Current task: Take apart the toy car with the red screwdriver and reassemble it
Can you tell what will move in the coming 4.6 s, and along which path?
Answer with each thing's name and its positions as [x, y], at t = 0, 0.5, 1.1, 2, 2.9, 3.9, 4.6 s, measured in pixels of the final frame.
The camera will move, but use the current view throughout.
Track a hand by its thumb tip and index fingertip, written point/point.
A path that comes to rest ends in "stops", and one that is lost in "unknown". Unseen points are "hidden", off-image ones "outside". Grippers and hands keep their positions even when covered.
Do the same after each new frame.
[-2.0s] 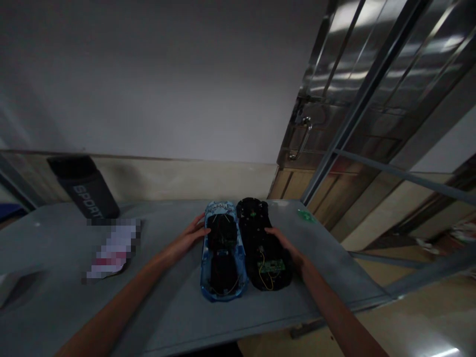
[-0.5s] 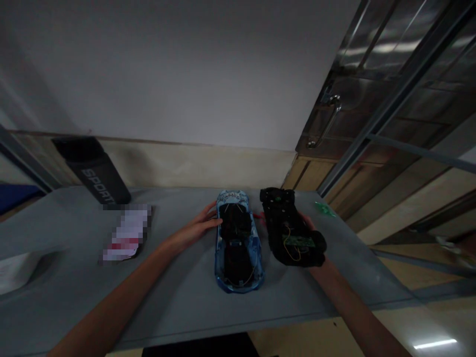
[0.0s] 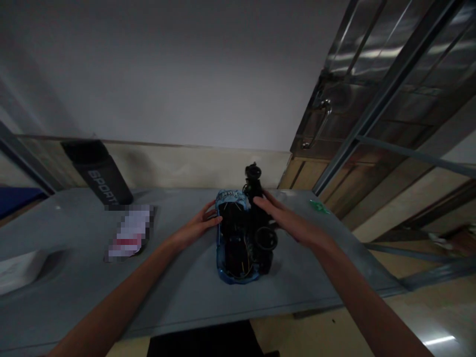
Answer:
black toy car chassis: [259, 220] [239, 233] stops
right hand: [252, 198]/[251, 192] [218, 216]/[237, 198] [248, 199]/[242, 193] [248, 229]/[249, 231] [245, 218]/[245, 222] [290, 234]/[289, 236] [283, 228]/[282, 233]

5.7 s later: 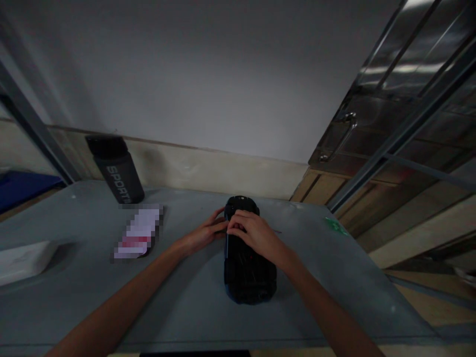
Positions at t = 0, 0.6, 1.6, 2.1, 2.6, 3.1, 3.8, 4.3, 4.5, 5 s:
red screwdriver: [274, 230] [266, 224] [276, 214] [276, 213] [278, 216] [275, 220] [278, 218] [278, 217] [277, 217] [274, 214]
right hand: [227, 230]/[229, 235] [264, 217]/[265, 222] [271, 213]/[275, 208] [269, 216]/[274, 210] [271, 215]/[266, 206] [273, 216]/[262, 210] [270, 216]/[261, 212] [272, 218]/[263, 214] [267, 215]/[262, 214] [269, 203]/[268, 215]

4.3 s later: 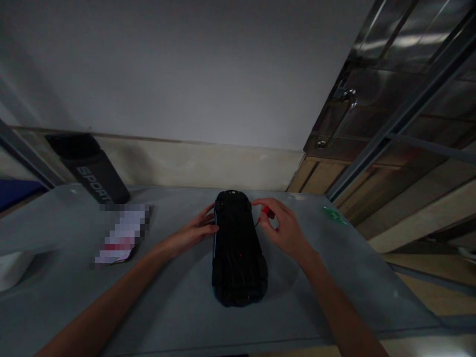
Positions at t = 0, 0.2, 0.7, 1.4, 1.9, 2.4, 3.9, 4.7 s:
red screwdriver: [264, 213] [265, 212] [261, 208] [223, 218] [220, 213] [215, 211] [213, 215] [220, 215]
left hand: [217, 228]/[220, 202] [217, 228]/[219, 202] [218, 225]/[221, 202] [219, 224]/[222, 203] [220, 225]/[222, 204] [218, 226]/[221, 213] [217, 226]/[220, 217] [219, 226]/[224, 207]
right hand: [261, 213]/[251, 209] [256, 211]/[252, 209] [256, 198]/[257, 210] [216, 213]/[220, 222] [216, 209]/[218, 213] [215, 214]/[213, 218] [213, 218]/[209, 219] [216, 215]/[212, 212]

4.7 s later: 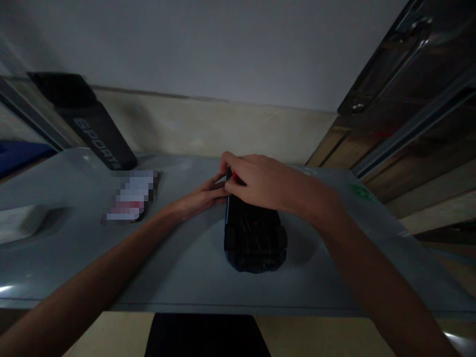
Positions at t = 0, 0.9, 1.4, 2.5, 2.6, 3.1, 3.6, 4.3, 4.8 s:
red screwdriver: [234, 178] [235, 179] [231, 180] [236, 178] [234, 177] [242, 174] [285, 197] [282, 200] [282, 200]
left hand: [232, 192]/[237, 174] [231, 192]/[236, 179] [231, 191]/[234, 184] [232, 191]/[236, 183] [232, 191]/[235, 186] [234, 191]/[238, 173] [227, 185]/[226, 165] [218, 189]/[227, 184] [219, 189]/[226, 183]
right hand: [229, 176]/[224, 175] [227, 179]/[220, 177] [223, 181]/[219, 184] [225, 179]/[218, 176] [225, 177]/[219, 176] [234, 176]/[228, 173] [277, 185]/[276, 196] [269, 186]/[267, 185] [269, 187]/[267, 185]

